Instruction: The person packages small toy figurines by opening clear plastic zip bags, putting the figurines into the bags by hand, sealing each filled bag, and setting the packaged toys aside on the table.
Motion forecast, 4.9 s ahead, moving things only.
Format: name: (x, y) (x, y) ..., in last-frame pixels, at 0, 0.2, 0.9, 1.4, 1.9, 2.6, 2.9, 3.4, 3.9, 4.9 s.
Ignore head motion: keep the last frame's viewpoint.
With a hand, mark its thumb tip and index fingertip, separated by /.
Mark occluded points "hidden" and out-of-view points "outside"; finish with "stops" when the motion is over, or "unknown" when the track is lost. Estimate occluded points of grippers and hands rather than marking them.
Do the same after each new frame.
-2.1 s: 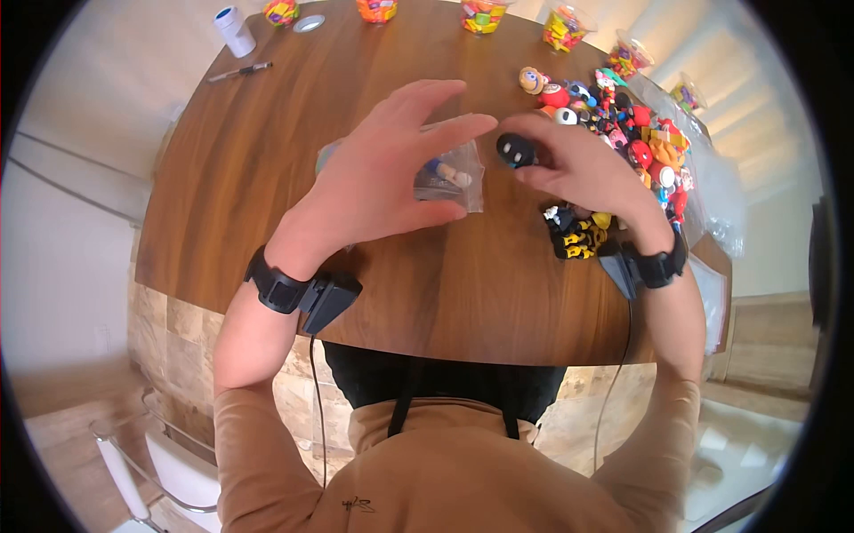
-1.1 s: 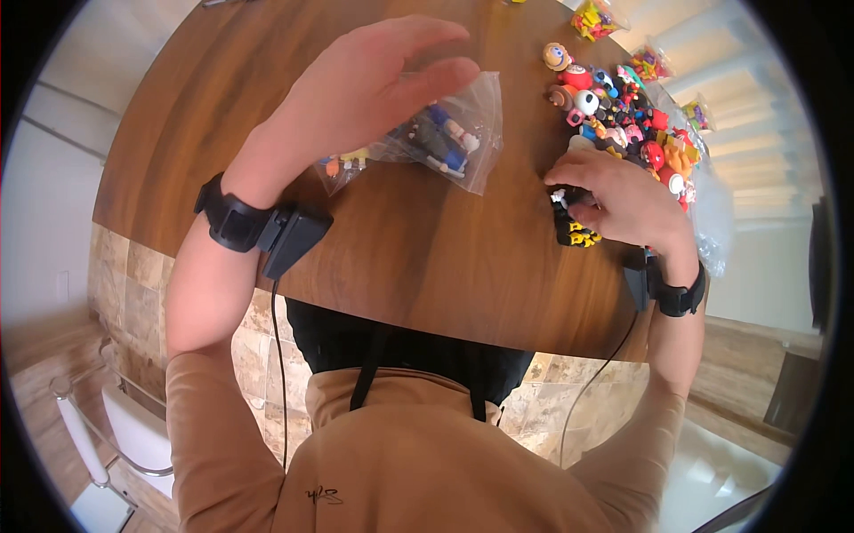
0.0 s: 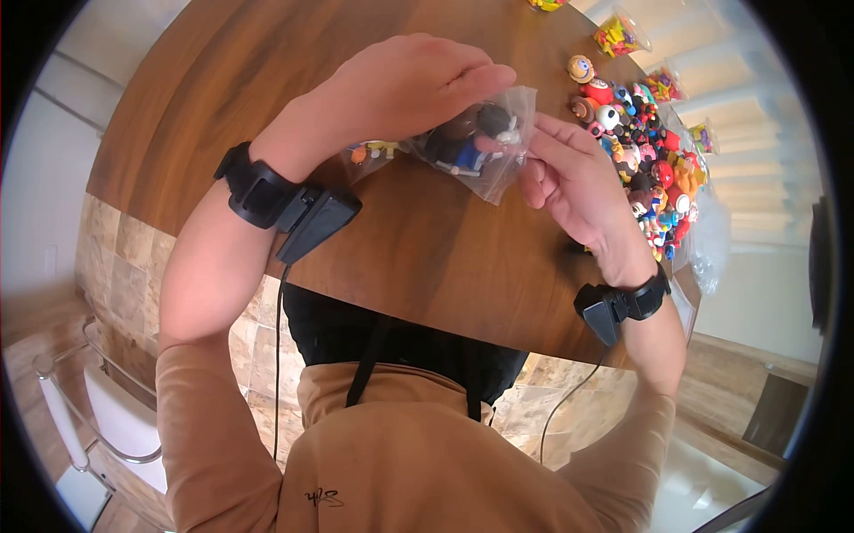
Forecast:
clear zip bag of figurines: (451, 144) (449, 145) (515, 152) (474, 160) (625, 159) (643, 154) (669, 129) (622, 110) (639, 147) (620, 133)
left hand: (497, 77)/(478, 83) (491, 84)/(470, 88) (518, 40)/(533, 59) (514, 101)/(525, 89) (555, 109)/(569, 89) (590, 62)/(612, 58) (602, 30)/(630, 28) (629, 117)/(656, 54) (607, 125)/(630, 112) (633, 136)/(656, 132)
right hand: (531, 123)/(502, 123) (528, 147)/(516, 111) (582, 25)/(543, 26) (598, 154)/(600, 148) (667, 158)/(669, 158) (666, 177)/(672, 177) (690, 172)/(700, 169) (663, 171)/(669, 156) (664, 168)/(678, 152) (660, 167)/(675, 159)

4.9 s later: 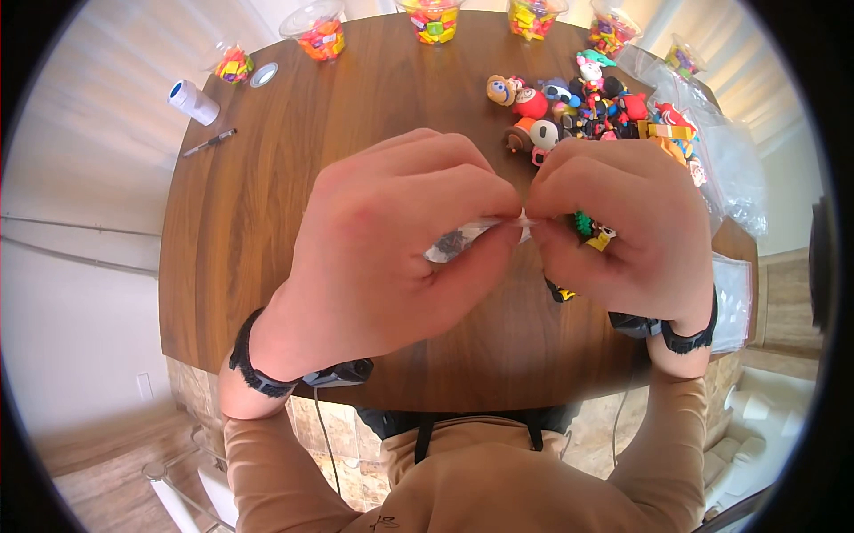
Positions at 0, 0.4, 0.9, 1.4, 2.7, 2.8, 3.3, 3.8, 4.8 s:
clear zip bag of figurines: (456, 241) (461, 243) (472, 237) (525, 240) (591, 256) (515, 227) (298, 218) (205, 260) (189, 275)
left hand: (481, 227)/(502, 208) (470, 235)/(502, 212) (453, 233)/(490, 207) (443, 219)/(457, 197) (454, 289)/(444, 185) (477, 275)/(468, 177) (269, 239)/(282, 169) (182, 225)/(155, 197) (192, 268)/(182, 244)
right hand: (555, 222)/(554, 217) (549, 232)/(553, 227) (540, 238)/(562, 234) (555, 225)/(577, 225) (598, 201)/(614, 196) (614, 199)/(634, 208) (654, 112)/(644, 87) (661, 103)/(646, 62) (743, 302)/(754, 282)

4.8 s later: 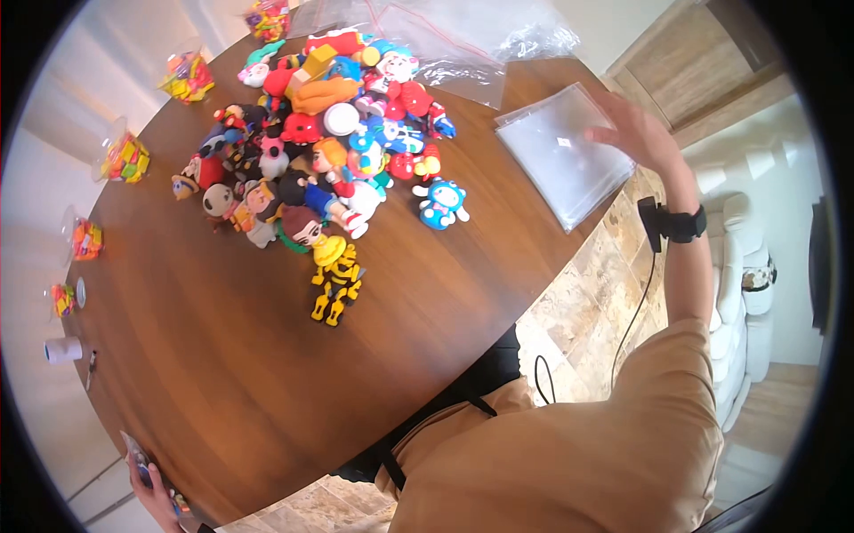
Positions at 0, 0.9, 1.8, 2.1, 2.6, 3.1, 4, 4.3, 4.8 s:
clear zip bag of figurines: (149, 473) (151, 480) (145, 491) stops
clear zip bag with red seal: (563, 153) (661, 114) (125, 330) (155, 322) (169, 306) (165, 326) (212, 336) (214, 368) (130, 351)
princess figurine in yellow dress: (318, 239) (318, 239) (318, 239) (318, 239) (318, 239) (314, 232) (191, 305) (214, 335) (170, 356)
left hand: (148, 466)/(132, 454) (152, 466)/(132, 450) (172, 402)/(127, 389) (192, 365)/(155, 350) (113, 341)/(102, 328) (114, 347)/(104, 337) (146, 340)/(151, 335) (144, 337)/(145, 325) (54, 371)/(54, 354)
right hand: (590, 128)/(590, 98) (678, 100)/(665, 87) (140, 407)/(143, 378) (160, 405)/(162, 392) (203, 297)/(203, 271) (290, 240)/(276, 217) (181, 327)/(142, 341) (218, 345)/(185, 354) (272, 191)/(235, 191)

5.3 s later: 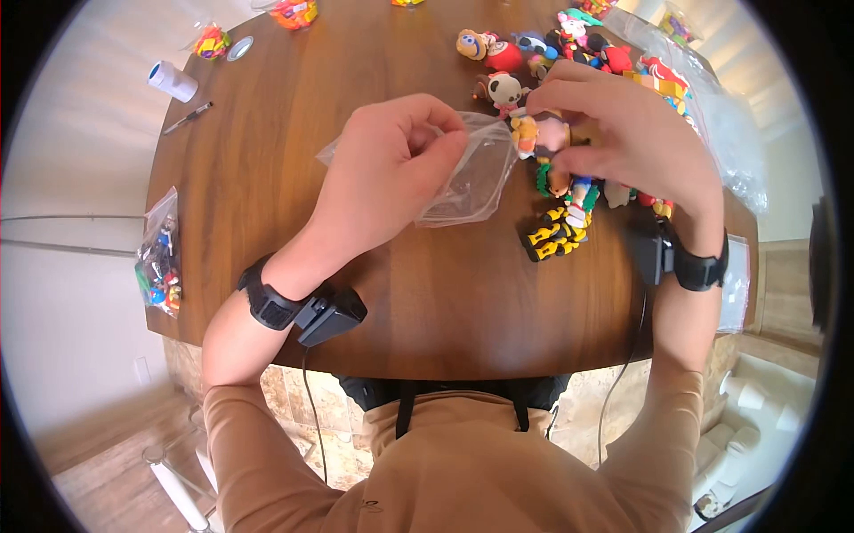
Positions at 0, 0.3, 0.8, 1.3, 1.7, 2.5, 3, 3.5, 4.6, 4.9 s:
clear zip bag with red seal: (464, 173) (450, 184) (408, 138) (374, 108) (440, 169) (451, 169) (466, 175) stops
princess figurine in yellow dress: (378, 170) (377, 177) (374, 191) (383, 173) (366, 205) (377, 207) (388, 208) (393, 206) stops
brown-haired figurine in peach dress: (544, 133) (477, 162) (425, 142) (428, 177) (408, 197) (417, 192) (425, 192) (427, 189) stops
left hand: (459, 141)/(460, 143) (454, 112)/(461, 115) (373, 53)/(386, 56) (248, 14)/(279, 3) (404, 72)/(417, 72) (414, 84)/(424, 87) (423, 93)/(432, 91) (426, 98)/(435, 98) stops
right hand: (573, 155)/(543, 114) (511, 178)/(473, 133) (491, 186)/(468, 167) (520, 148)/(507, 123) (624, 129)/(620, 43) (670, 244)/(683, 139) outside outside unknown

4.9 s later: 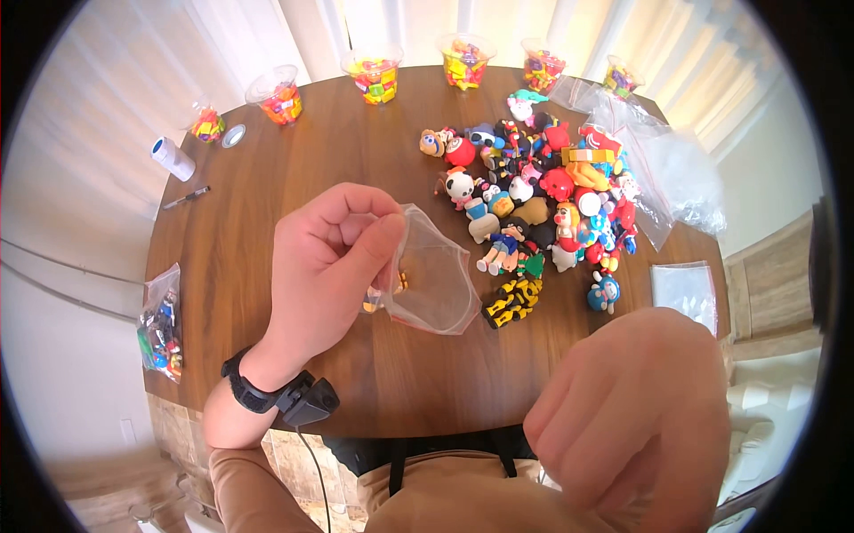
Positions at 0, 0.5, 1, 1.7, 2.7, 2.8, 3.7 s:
clear zip bag with red seal: (424, 272) (428, 271) (408, 263) (389, 294) (374, 275) (372, 271) (371, 251)
princess figurine in yellow dress: (372, 301) (373, 299) (356, 289) (350, 312) (344, 287) (345, 285) (360, 261)
brown-haired figurine in peach dress: (399, 281) (403, 279) (388, 281) (377, 307) (367, 305) (369, 304) (373, 277)
black-haired figurine in blue outfit: (503, 247) (503, 247) (503, 247) (511, 228) (408, 269) (390, 277) (389, 265)
figurine with green hat and dress: (528, 263) (528, 263) (528, 263) (528, 263) hidden hidden (506, 258)
left hand: (392, 219)/(399, 218) (393, 220)/(399, 219) (372, 203)/(379, 200) (366, 211)/(373, 202) (373, 216)/(376, 209) (368, 205)/(369, 204) (302, 172)/(312, 160)
right hand: outside (643, 525)/(672, 496) (611, 382)/(604, 371) (522, 234)/(499, 220) (464, 276)/(435, 249) (470, 284)/(448, 253) (517, 246)/(496, 233)

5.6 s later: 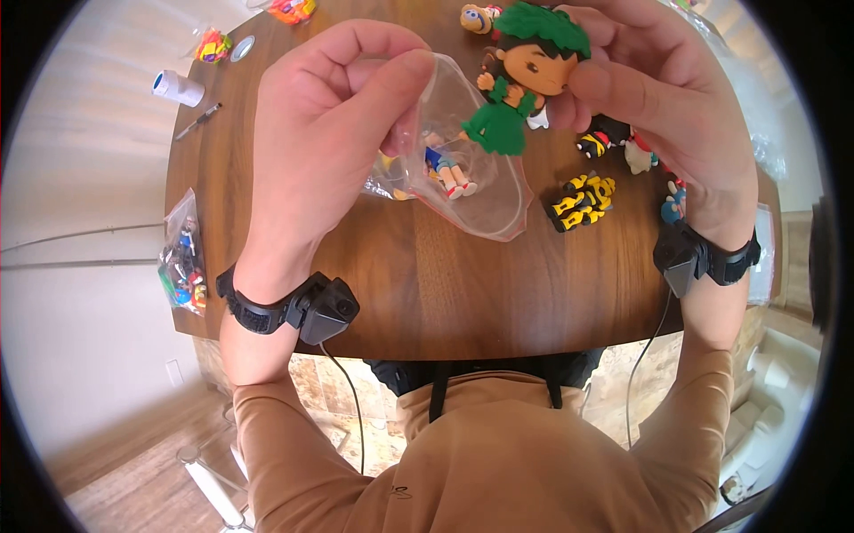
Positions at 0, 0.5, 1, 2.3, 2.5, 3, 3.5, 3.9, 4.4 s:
clear zip bag with red seal: (451, 157) (454, 160) (451, 157) (405, 115) (426, 126) (449, 146) (428, 128) (412, 143) (423, 157)
princess figurine in yellow dress: (387, 163) hidden hidden (356, 143) (370, 152) (376, 156) (382, 161) (352, 176) hidden
brown-haired figurine in peach dress: hidden hidden hidden (393, 161) (405, 171) (411, 175) (416, 179) (387, 177) (378, 180)
black-haired figurine in blue outfit: (443, 168) (444, 166) (444, 165) (426, 130) (437, 141) hidden hidden hidden hidden
figurine with green hat and dress: (520, 80) (520, 93) (516, 94) (402, 114) (419, 126) (420, 125) (420, 124) hidden hidden
white and blue figurine: hidden hidden hidden (541, 116) (539, 117) (465, 133) (448, 140) (429, 152) hidden
yellow and black robot figurine: (582, 201) (582, 201) (582, 201) (582, 201) (582, 201) (582, 201) (582, 201) (601, 203) (471, 107)
left hand: (419, 57)/(427, 57) (421, 57)/(428, 57) (422, 55)/(428, 57) (327, 27)/(346, 22) (370, 42)/(386, 41) (428, 78)/(440, 67) (347, 35)/(371, 28) (377, 43)/(394, 41) (410, 54)/(421, 59)
right hand: (574, 88)/outside (565, 130)/(502, 6) (565, 123)/(543, 29) (548, 107)/(521, 96) (557, 129)/(529, 103) (492, 157)/(456, 126) (603, 182)/(583, 158) (620, 207)/(610, 179) (489, 145)/(485, 72)

